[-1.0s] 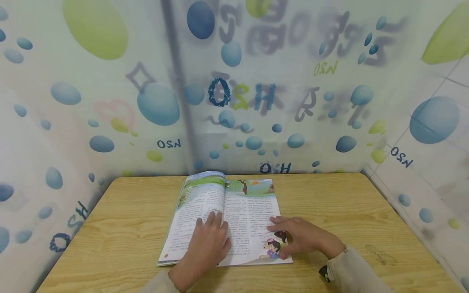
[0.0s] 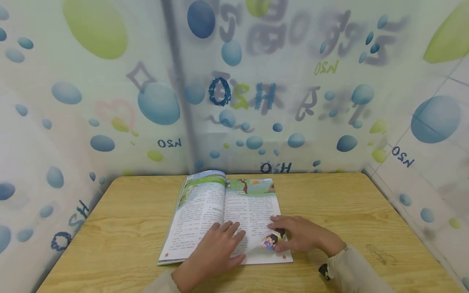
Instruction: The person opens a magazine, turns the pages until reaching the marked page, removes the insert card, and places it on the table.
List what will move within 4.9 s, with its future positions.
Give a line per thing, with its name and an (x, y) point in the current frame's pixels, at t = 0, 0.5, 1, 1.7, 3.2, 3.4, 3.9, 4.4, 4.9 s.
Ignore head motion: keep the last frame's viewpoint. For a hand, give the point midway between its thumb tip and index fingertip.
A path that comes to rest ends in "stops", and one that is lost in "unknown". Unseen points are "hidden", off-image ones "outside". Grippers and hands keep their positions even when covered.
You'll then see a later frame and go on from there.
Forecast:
left hand: (240, 245) (245, 242) (246, 244) (234, 242) (219, 231) stops
right hand: (266, 237) (268, 234) (271, 218) (271, 235) (271, 243) (271, 243) unknown

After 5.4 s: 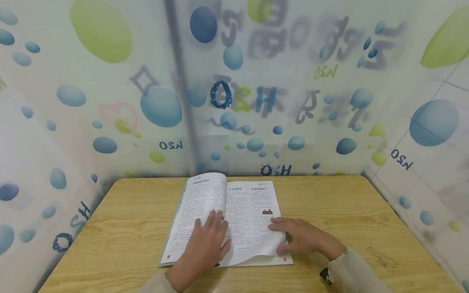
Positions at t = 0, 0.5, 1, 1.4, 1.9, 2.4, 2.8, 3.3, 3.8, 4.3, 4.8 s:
left hand: (224, 233) (237, 246) (236, 240) (242, 240) (240, 238) (229, 238) (227, 238) (224, 240) (222, 239) (220, 234) (220, 232)
right hand: (268, 240) (265, 232) (268, 232) (268, 224) (273, 219) (271, 243) stops

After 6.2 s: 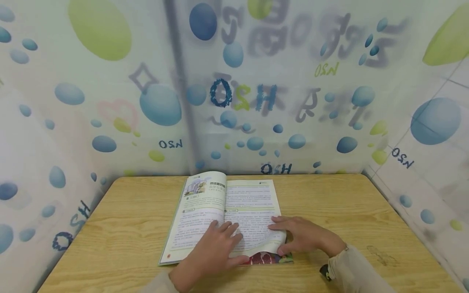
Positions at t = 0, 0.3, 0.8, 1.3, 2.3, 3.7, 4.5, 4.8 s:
left hand: (240, 248) (242, 252) (244, 244) (246, 247) (230, 242) (220, 235) stops
right hand: (268, 240) (268, 237) (269, 234) (270, 216) (265, 235) (264, 233) (243, 210) (237, 209)

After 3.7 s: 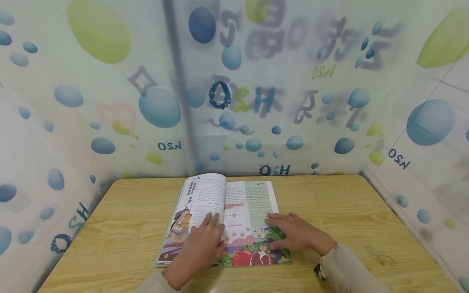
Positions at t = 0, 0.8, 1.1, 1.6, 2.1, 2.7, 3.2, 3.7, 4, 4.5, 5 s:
pink and white insert card: (237, 225) (237, 225) (237, 225) (237, 225) (238, 226) (238, 226) (239, 226) (239, 226) (240, 227) (249, 223) (274, 218)
right hand: (263, 233) (241, 211) (236, 210) (231, 213) (230, 213) (230, 214) (229, 212) (233, 213) (239, 206) (250, 201) (274, 196)

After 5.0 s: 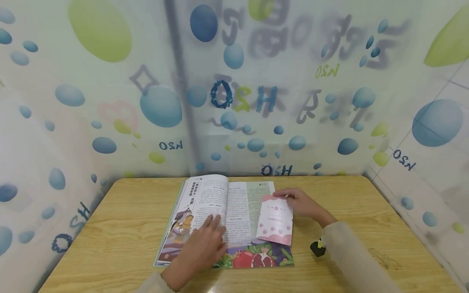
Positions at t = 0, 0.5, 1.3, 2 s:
pink and white insert card: (276, 220) (299, 219) (314, 223) (312, 223)
right hand: (276, 197) (298, 197) (310, 200) (306, 203)

